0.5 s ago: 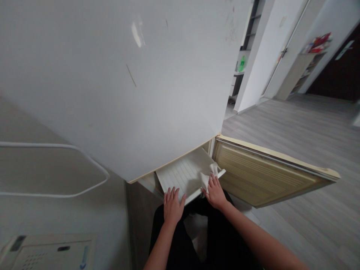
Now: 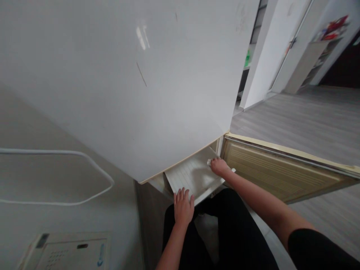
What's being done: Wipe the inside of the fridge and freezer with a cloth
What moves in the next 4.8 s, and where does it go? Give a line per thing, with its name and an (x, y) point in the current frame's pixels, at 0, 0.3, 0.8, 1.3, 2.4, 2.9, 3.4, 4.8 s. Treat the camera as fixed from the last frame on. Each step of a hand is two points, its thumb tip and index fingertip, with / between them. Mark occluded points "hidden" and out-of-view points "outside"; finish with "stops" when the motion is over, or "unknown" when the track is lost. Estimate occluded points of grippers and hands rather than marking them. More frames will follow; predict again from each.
white cloth: (212, 163) (210, 157) (215, 166) (190, 199) (233, 174) (237, 176) (200, 207) (212, 192)
left hand: (191, 196)/(188, 191) (191, 197)/(188, 190) (191, 197)/(188, 190) (186, 200)/(185, 191) (191, 202)/(190, 198) (191, 202)/(190, 200) (186, 203)/(190, 200) (190, 204)/(191, 203)

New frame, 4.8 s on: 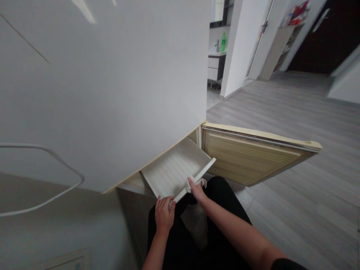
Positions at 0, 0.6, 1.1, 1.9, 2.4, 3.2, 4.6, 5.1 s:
white cloth: (196, 184) (214, 167) (211, 182) (210, 181) (210, 180) (209, 180) (213, 180) (217, 184)
white plastic freezer drawer: (178, 171) (177, 170) (175, 176) (176, 176) (175, 176) (171, 168) (164, 161) (164, 161)
white plastic freezer drawer: hidden hidden hidden hidden hidden hidden (174, 167) (181, 178)
left hand: (173, 202)/(175, 200) (174, 199)/(174, 201) (189, 201)/(187, 195) (185, 188)/(186, 188) (182, 184)/(184, 183) (172, 175)/(172, 173) (175, 173)/(175, 173) (189, 192)/(189, 193)
right hand: (189, 178)/(191, 175) (211, 165)/(209, 167) (211, 183)/(210, 181) (211, 181)/(211, 179) (211, 180)/(211, 177) (212, 180)/(212, 179) (217, 178)/(217, 180) unknown

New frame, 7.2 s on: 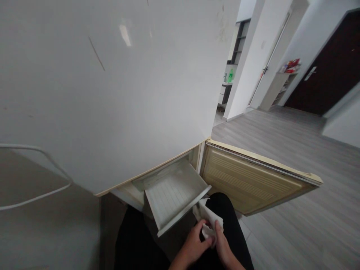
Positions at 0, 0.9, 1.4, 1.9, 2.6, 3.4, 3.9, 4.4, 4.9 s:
white cloth: (208, 218) (170, 236) (183, 202) (179, 195) (175, 189) (170, 193) (180, 190) (163, 199) (184, 188)
left hand: (211, 238)/(210, 225) (200, 240)/(197, 219) (198, 233)/(194, 211) (170, 243)/(167, 226) (170, 239)/(168, 227) (172, 240)/(168, 227) (173, 239)/(168, 225) stops

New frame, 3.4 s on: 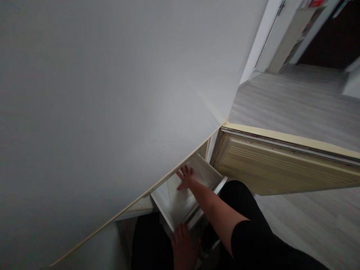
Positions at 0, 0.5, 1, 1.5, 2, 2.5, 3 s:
white cloth: (180, 187) (190, 183) (172, 196) (195, 180) (187, 184) (179, 188) (190, 172)
left hand: (191, 239)/(184, 226) (193, 240)/(184, 224) (193, 239)/(185, 222) (194, 240)/(186, 224) (196, 236)/(188, 221) (197, 237)/(188, 221) (199, 237)/(189, 219)
right hand: (178, 191)/(177, 173) (190, 206)/(188, 177) (178, 216)/(167, 196) (200, 202)/(195, 175) unknown

